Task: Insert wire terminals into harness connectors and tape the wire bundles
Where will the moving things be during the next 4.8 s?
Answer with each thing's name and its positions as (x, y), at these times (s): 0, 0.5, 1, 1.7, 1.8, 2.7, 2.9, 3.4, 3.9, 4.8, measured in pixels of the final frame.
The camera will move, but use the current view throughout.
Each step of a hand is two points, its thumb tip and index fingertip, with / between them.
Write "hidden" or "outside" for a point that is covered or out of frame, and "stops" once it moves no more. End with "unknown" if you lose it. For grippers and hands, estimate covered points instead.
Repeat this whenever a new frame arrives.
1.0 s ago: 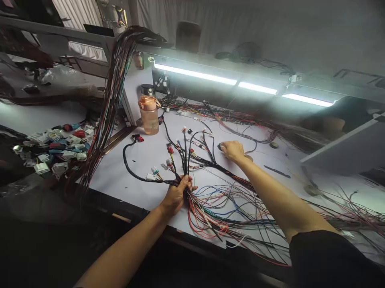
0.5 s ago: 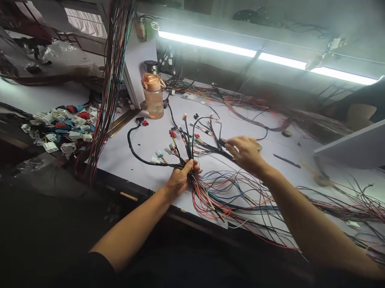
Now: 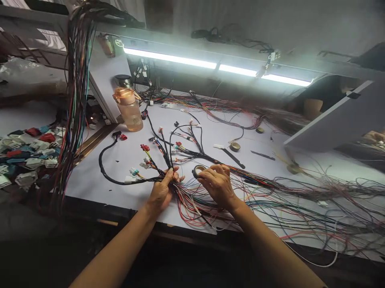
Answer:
black tape roll: (199, 171) (191, 176) (195, 170) (188, 171) (188, 171) (187, 175) stops
left hand: (174, 169)/(179, 168) (176, 168)/(179, 170) (175, 168)/(180, 169) (169, 166)/(178, 171) (170, 166)/(177, 172) (172, 180)/(170, 178) (171, 177)/(171, 178) (175, 178)/(174, 180) (174, 173)/(178, 174) (179, 174)/(180, 178)
right hand: (199, 178)/(199, 177) (193, 184)/(191, 182) (196, 177)/(193, 175) (190, 173)/(188, 172) (186, 169)/(185, 168) (164, 166)/(173, 169) (165, 166)/(174, 170) (163, 172)/(172, 174) (165, 166)/(173, 170) (171, 170)/(174, 175)

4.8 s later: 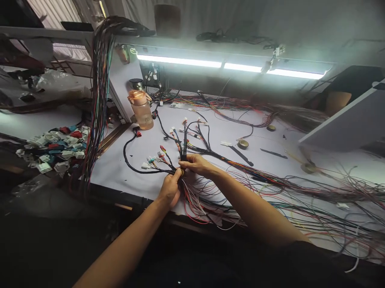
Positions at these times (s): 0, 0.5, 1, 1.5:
black tape roll: (193, 169) (193, 169) (193, 166) (191, 157)
right hand: (178, 163)/(181, 169) (195, 156)/(194, 159) (191, 172)/(194, 172) (195, 165)/(193, 165)

